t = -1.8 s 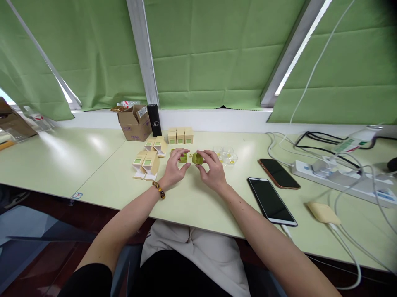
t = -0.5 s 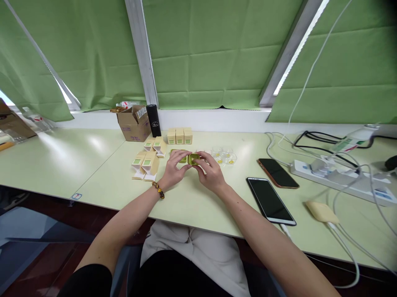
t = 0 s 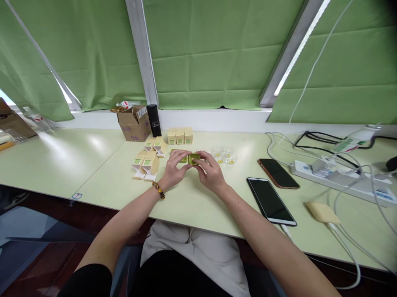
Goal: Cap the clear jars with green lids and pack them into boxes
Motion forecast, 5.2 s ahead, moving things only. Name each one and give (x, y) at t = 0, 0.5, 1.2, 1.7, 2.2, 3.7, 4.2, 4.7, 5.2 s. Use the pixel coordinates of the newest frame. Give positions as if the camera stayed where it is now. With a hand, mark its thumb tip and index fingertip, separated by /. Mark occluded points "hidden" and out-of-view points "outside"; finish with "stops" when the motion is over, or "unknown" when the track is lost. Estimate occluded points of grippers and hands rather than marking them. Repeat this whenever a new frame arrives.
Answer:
small white insert: hidden hidden hidden (210, 158) hidden (200, 156) (197, 158) stops
left hand: (194, 164)/(193, 153) (189, 158)/(186, 163) (190, 167)/(194, 152) (191, 163)/(189, 151) (191, 162)/(189, 151) (189, 157)/(188, 150) (192, 159)/(189, 152) stops
right hand: (196, 165)/(191, 160) (195, 167)/(194, 153) (195, 164)/(194, 155) (209, 158)/(207, 153) (214, 161)/(209, 158) (199, 159)/(201, 150) (196, 158)/(196, 153) stops

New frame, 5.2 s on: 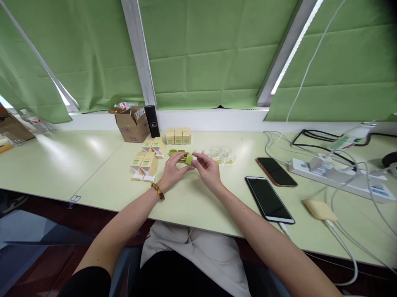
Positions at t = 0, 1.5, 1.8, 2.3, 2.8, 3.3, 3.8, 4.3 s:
left hand: (195, 166)/(190, 153) (191, 161)/(192, 161) (191, 162)/(194, 161) (191, 160)/(192, 160) (191, 158)/(190, 165) (192, 160)/(191, 163) (191, 160)/(190, 158) (190, 159)/(189, 159)

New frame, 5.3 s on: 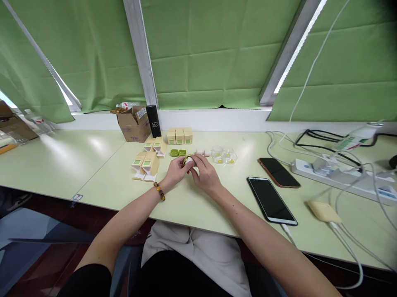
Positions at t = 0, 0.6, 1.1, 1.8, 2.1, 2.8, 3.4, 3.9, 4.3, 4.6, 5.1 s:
green lid: (186, 162) (192, 162) (197, 161) (197, 161) (194, 160) (192, 163) (181, 152) (178, 151) (180, 152) (180, 152) (186, 154)
small white insert: (189, 161) (194, 157) (197, 157) hidden hidden (196, 166) (186, 154) (183, 153) (184, 154) (185, 154) (190, 158)
clear jar: hidden hidden hidden hidden hidden (214, 160) (214, 159) (204, 159) (200, 160) (193, 162) (195, 165)
left hand: (195, 161)/(191, 164) (185, 155)/(192, 158) (189, 165)/(190, 150) (194, 171)/(195, 154) (195, 169)/(196, 153) (196, 168)/(195, 154) (185, 156)/(182, 149) (181, 154)/(180, 150) (182, 156)/(179, 147) (183, 156)/(179, 146) (187, 160)/(183, 147)
right hand: (192, 166)/(188, 155) (191, 165)/(196, 156) (193, 164)/(199, 156) (192, 163)/(197, 157) (190, 164)/(199, 153) (198, 156)/(199, 153) (215, 163)/(217, 164) (212, 152)/(203, 159) (209, 154)/(198, 156) (195, 167)/(194, 159) (187, 169)/(193, 161)

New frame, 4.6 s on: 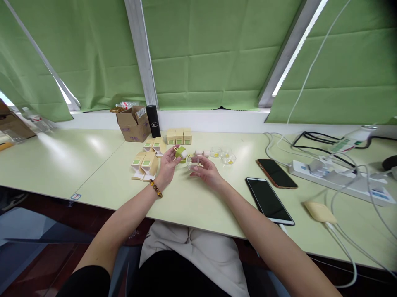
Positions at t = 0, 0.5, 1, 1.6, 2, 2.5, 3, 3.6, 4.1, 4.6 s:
green lid: (180, 152) (186, 154) (188, 157) (189, 158) (190, 160) (194, 159) (192, 157) (191, 158) (194, 158) (203, 154)
small white insert: (184, 154) (189, 158) (191, 161) (192, 163) hidden hidden hidden hidden hidden (203, 157)
clear jar: (193, 163) (194, 166) (193, 166) (193, 166) (193, 164) (194, 163) (192, 161) (191, 162) (194, 161) (204, 157)
left hand: (183, 157)/(179, 146) (186, 161)/(183, 147) (188, 163)/(185, 148) (188, 165)/(186, 150) (189, 166)/(187, 150) (195, 166)/(189, 155) (190, 161)/(188, 154) (192, 163)/(188, 157) (189, 158)/(186, 154) (184, 155)/(184, 155)
right hand: (194, 168)/(194, 159) (186, 169)/(192, 161) (187, 167)/(194, 161) (188, 168)/(193, 162) (188, 167)/(193, 161) (189, 165)/(196, 156) (195, 162)/(197, 151) (191, 165)/(193, 155) (194, 166)/(196, 154) (209, 159)/(205, 151)

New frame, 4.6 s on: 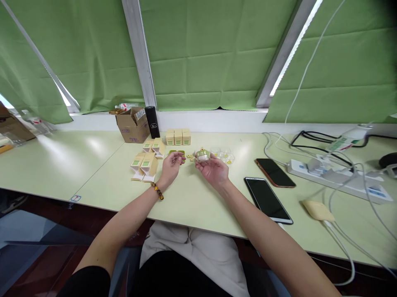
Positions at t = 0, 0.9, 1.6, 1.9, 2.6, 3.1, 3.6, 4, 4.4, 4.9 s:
green lid: (202, 154) (195, 167) stops
clear jar: (202, 157) (195, 170) stops
small yellow carton: (148, 166) (147, 166) (170, 148) (192, 141) (195, 160) (192, 169) (184, 152) (186, 157) stops
left hand: (183, 156)/(183, 155) (156, 160)/(151, 157) (170, 159)/(167, 148) (191, 154)/(188, 143) (185, 162)/(189, 151) (182, 167)/(187, 168) (181, 156)/(176, 144) (182, 155)/(178, 146) (185, 163)/(185, 151) (185, 161)/(185, 150)
right hand: (208, 159)/(204, 152) (189, 176)/(198, 164) (200, 158)/(199, 153) (194, 160)/(196, 149) (198, 165)/(198, 153) (199, 164)/(203, 154) (193, 167)/(200, 151) (193, 165)/(191, 155) stops

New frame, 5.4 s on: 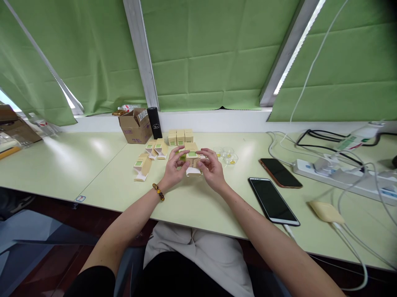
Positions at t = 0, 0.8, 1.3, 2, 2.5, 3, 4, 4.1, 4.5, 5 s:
small yellow carton: (193, 158) (195, 155) (193, 155) (190, 154) (192, 154) (191, 153) (187, 149) (185, 150) (184, 153) (181, 157)
left hand: (190, 162)/(190, 152) (192, 171)/(191, 148) (190, 166)/(188, 147) (186, 161)/(186, 150) (189, 164)/(188, 151) (191, 163)/(187, 153) (180, 154)/(183, 155) (178, 152)/(180, 157) (183, 157)/(179, 147) (183, 162)/(176, 151)
right hand: (198, 161)/(196, 153) (201, 160)/(199, 152) (197, 161)/(196, 153) (194, 167)/(194, 155) (195, 164)/(195, 155) (196, 163)/(195, 155) (193, 170)/(194, 153) (192, 172)/(191, 156) (191, 175)/(186, 172) (205, 169)/(200, 157)

